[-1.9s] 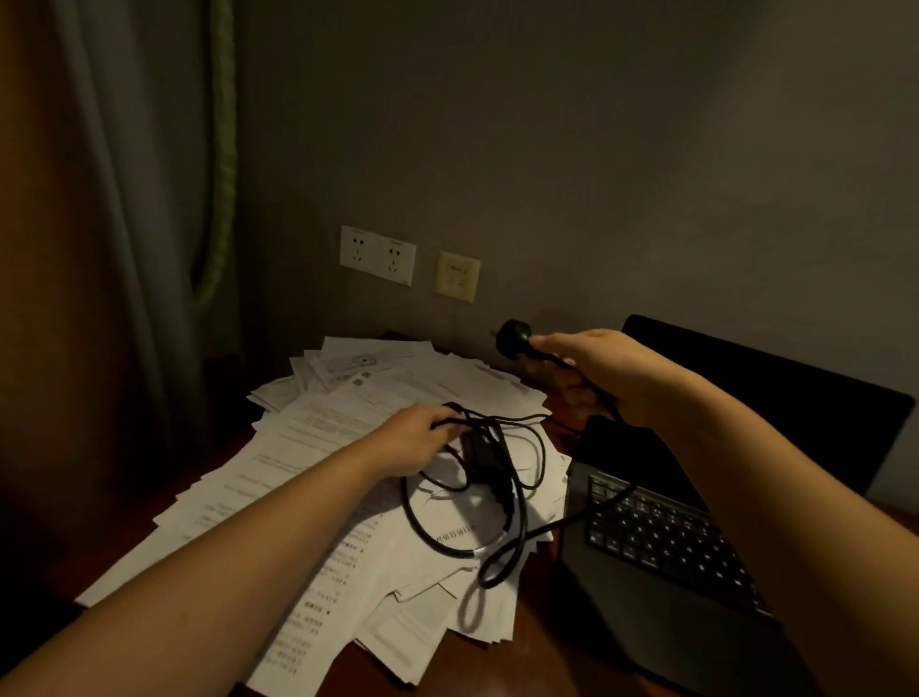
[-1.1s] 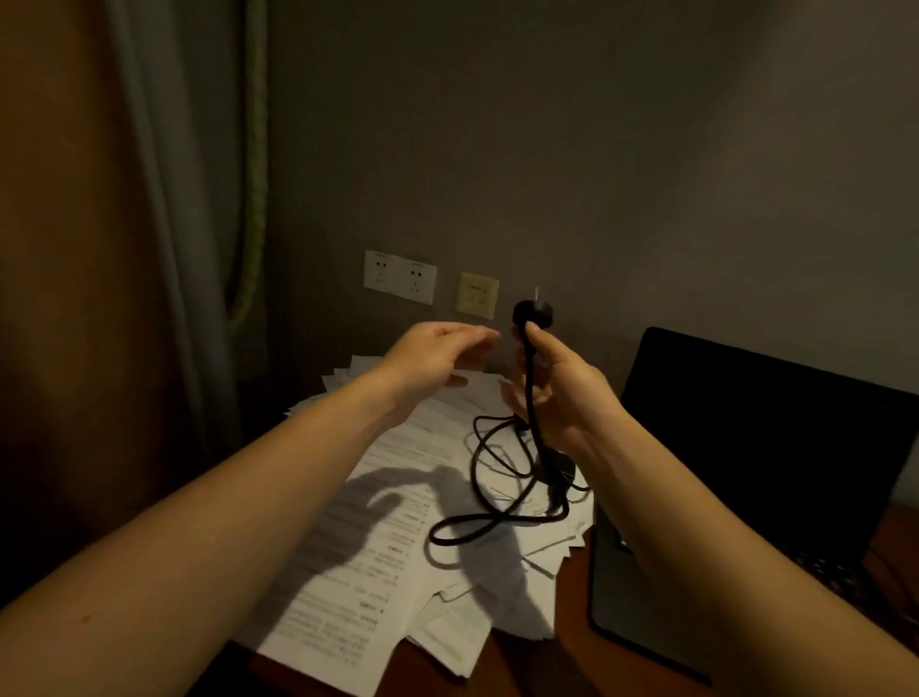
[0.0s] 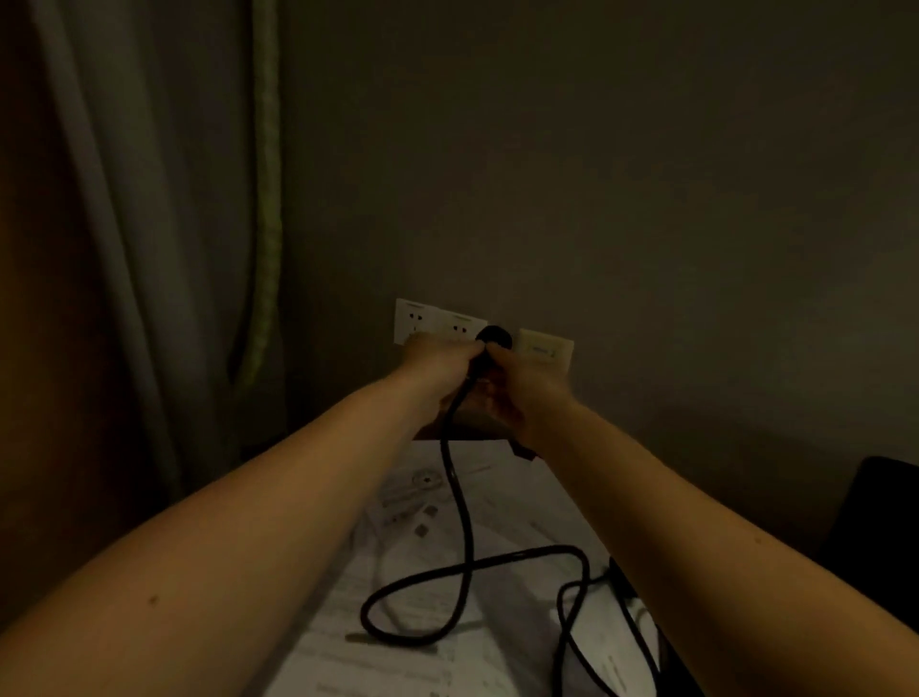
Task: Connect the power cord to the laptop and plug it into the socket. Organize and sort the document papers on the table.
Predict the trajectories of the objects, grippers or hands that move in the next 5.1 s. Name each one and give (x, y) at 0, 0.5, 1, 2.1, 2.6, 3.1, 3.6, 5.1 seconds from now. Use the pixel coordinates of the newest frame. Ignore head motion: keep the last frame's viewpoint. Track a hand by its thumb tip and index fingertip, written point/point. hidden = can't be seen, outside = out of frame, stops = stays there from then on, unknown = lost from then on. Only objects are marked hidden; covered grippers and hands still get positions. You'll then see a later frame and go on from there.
black power cord with plug and adapter: (462, 510) (435, 505) (430, 511) (422, 500) (561, 620) (558, 609) (595, 554) (578, 452)
left hand: (484, 347)/(481, 358) (450, 353)/(449, 365) (450, 349)/(437, 354) (459, 338)/(448, 340) (557, 558)/(547, 567) (570, 693)/(585, 627) (609, 590)/(611, 560) (504, 548)/(495, 501)
right hand: (481, 352)/(475, 365) (453, 360)/(452, 380) (451, 354)/(452, 373) (468, 354)/(464, 365) (599, 538)/(611, 564) outside/(687, 645) (698, 618)/(705, 586) (557, 488)/(554, 467)

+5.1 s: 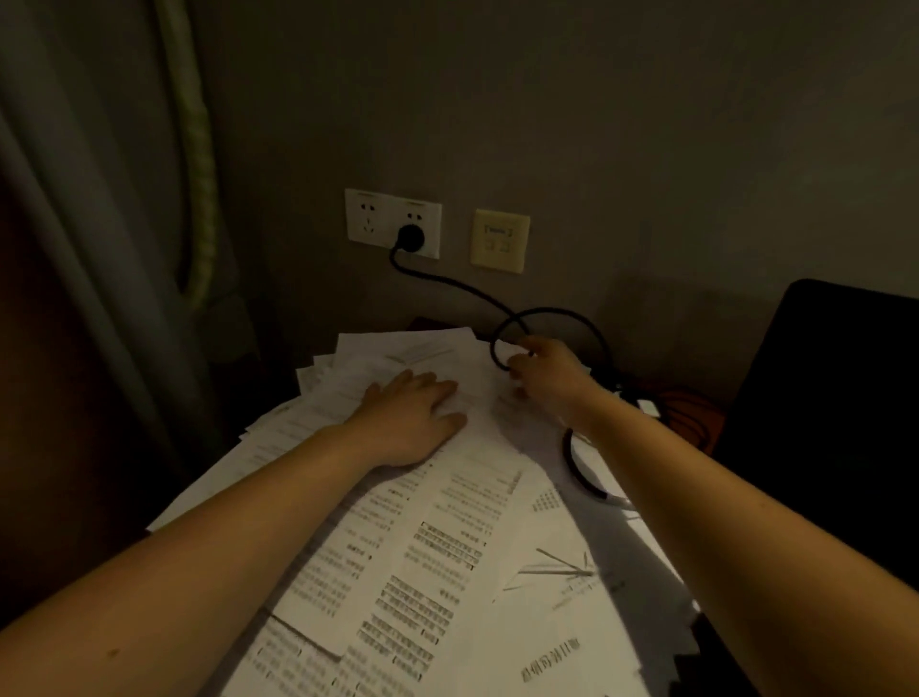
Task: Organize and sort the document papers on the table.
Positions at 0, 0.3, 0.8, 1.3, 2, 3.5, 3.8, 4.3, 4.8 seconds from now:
black power cord with plug and adapter: (534, 323) (535, 312) (570, 343) stops
sheaf of printed documents: (359, 539) (359, 539) (359, 578) outside outside outside outside outside outside
left hand: (464, 411)/(456, 375) (482, 419)/(466, 384) (439, 462)/(436, 409) (421, 574)/(397, 483) (424, 660)/(367, 550) (365, 693)/(372, 641) (425, 640)/(443, 586) (810, 666)/(770, 615) outside/(792, 658)
right hand: (514, 356)/(513, 341) (510, 365)/(516, 352) (507, 477)/(501, 447) (545, 674)/(550, 636) outside/(616, 644) outside outside outside outside

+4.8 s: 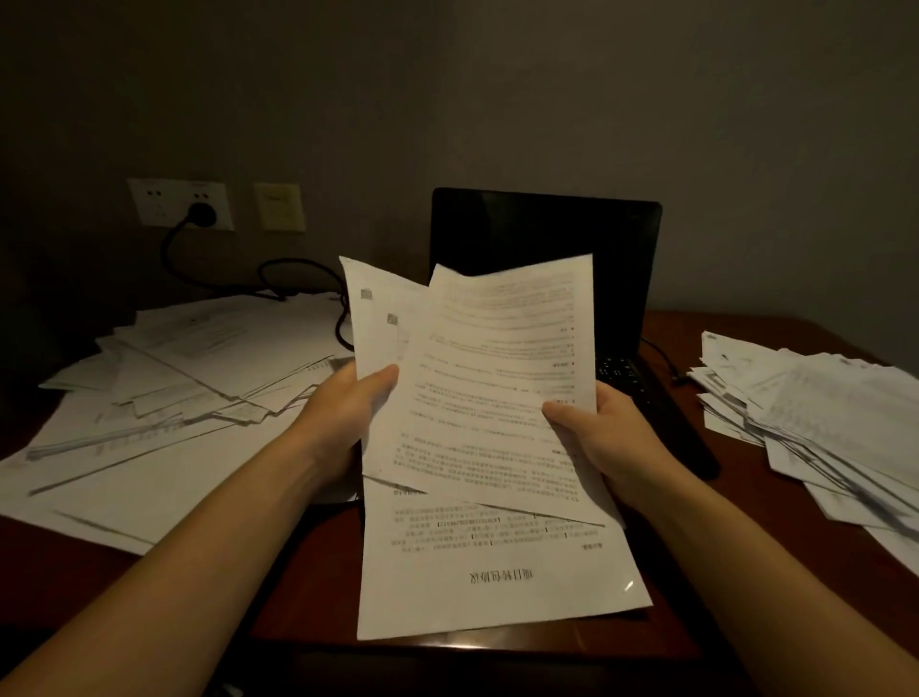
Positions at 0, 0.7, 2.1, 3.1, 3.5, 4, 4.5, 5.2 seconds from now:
black power cord with plug and adapter: (323, 267) (323, 267) (377, 283) (436, 286) (444, 289) (447, 289) (456, 290) (449, 288)
sheaf of printed documents: (488, 438) (495, 461) (416, 409) stops
left hand: (402, 368)/(412, 355) (432, 401)/(417, 359) (497, 396)/(507, 364) (650, 390)/(634, 355) (647, 390)/(631, 357) (647, 390)/(631, 357) (647, 390)/(633, 356) (664, 388)/(651, 358)
right hand: (545, 405)/(539, 386) (543, 407)/(578, 361) (668, 381)/(665, 376) (679, 376)/(665, 369) (684, 379)/(668, 371) (680, 382)/(665, 374) (682, 377)/(662, 370) (675, 376)/(666, 359)

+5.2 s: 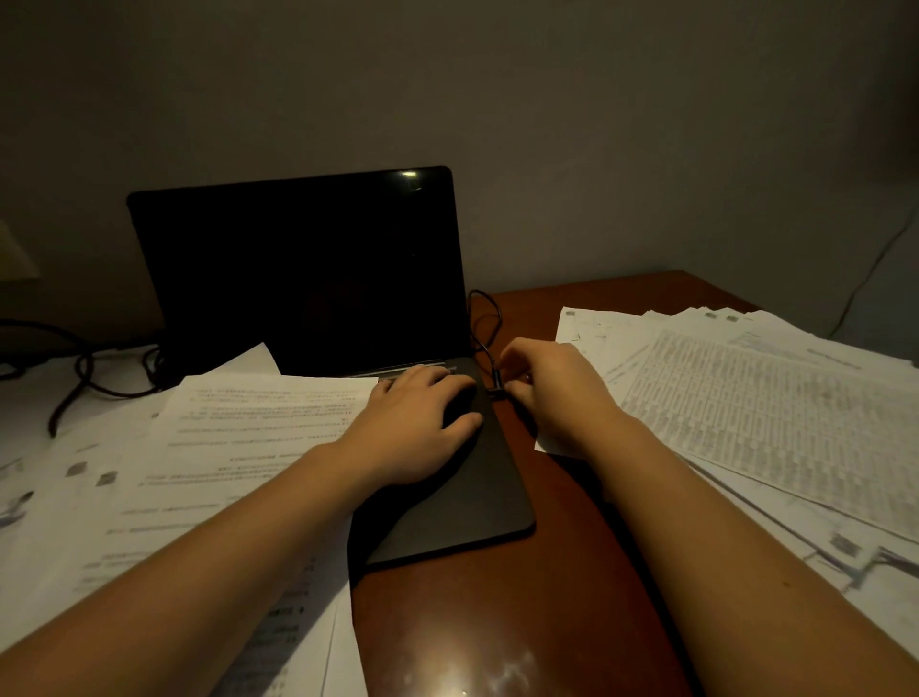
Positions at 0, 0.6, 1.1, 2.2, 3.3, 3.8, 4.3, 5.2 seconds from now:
black power cord with plug and adapter: (85, 352) (86, 355) (86, 353) (86, 353) (85, 354) (84, 356) (83, 354) (74, 337)
left hand: (481, 408)/(473, 367) (494, 399)/(485, 365) (487, 402)/(480, 363) (513, 376)/(484, 363) (495, 377)/(512, 371) (489, 377)/(508, 366) (486, 384)/(503, 359) (475, 403)/(460, 359)
right hand: (506, 383)/(496, 363) (521, 387)/(498, 378) (518, 384)/(499, 378) (516, 381)/(498, 383) (531, 339)/(541, 333) (543, 325)/(532, 310) (503, 395)/(492, 380) (507, 395)/(496, 376)

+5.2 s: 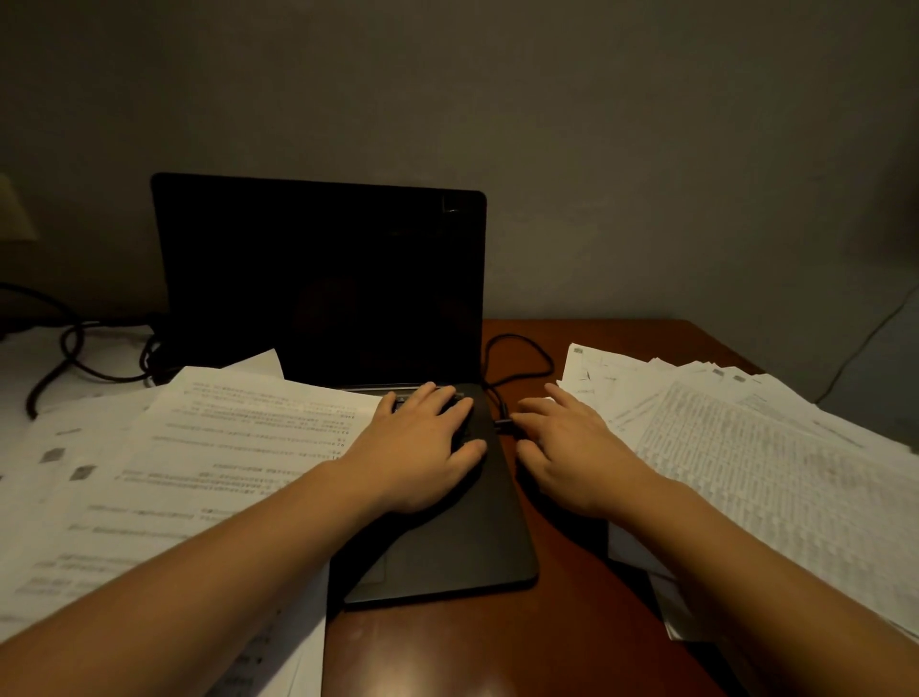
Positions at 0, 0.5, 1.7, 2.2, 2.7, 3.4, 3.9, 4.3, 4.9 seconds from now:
sheaf of printed documents: (187, 496) (187, 496) (270, 603) (330, 541) (307, 455) (263, 353) (272, 407) (280, 400) (338, 460)
left hand: (484, 436)/(471, 387) (482, 437)/(469, 384) (124, 595)/(172, 520) outside outside outside outside outside (43, 530)/outside
right hand: (517, 431)/(505, 408) (525, 422)/(513, 406) (268, 604)/(291, 591) (295, 564)/(292, 547) (285, 475)/(279, 449) (214, 455)/(259, 401) (187, 472)/(232, 407) (143, 513)/(205, 416) (316, 542)/(338, 458)

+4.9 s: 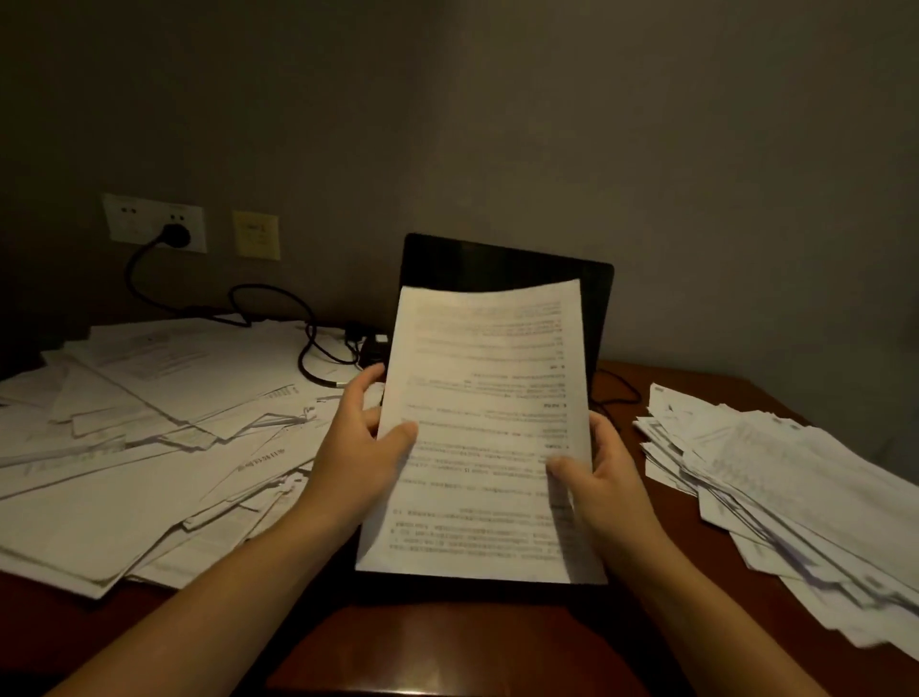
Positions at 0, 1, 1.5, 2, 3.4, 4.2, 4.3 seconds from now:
sheaf of printed documents: (485, 438) (540, 487) (567, 455) stops
white sheets with a round stamp: (187, 366) (187, 366) (187, 366) (187, 366) (187, 366) (132, 408) (144, 411)
left hand: (417, 421)/(386, 366) (496, 454)/(483, 434) (422, 452)/(414, 415) (240, 449)/(229, 407) (139, 442)/(144, 408) (36, 411)/(103, 442) (64, 409)/(119, 445)
right hand: (546, 454)/(557, 411) (618, 467)/(624, 481) (464, 451)/(466, 429) (283, 458)/(279, 447) (222, 437)/(219, 442) (166, 463)/(143, 453) (154, 478)/(123, 465)

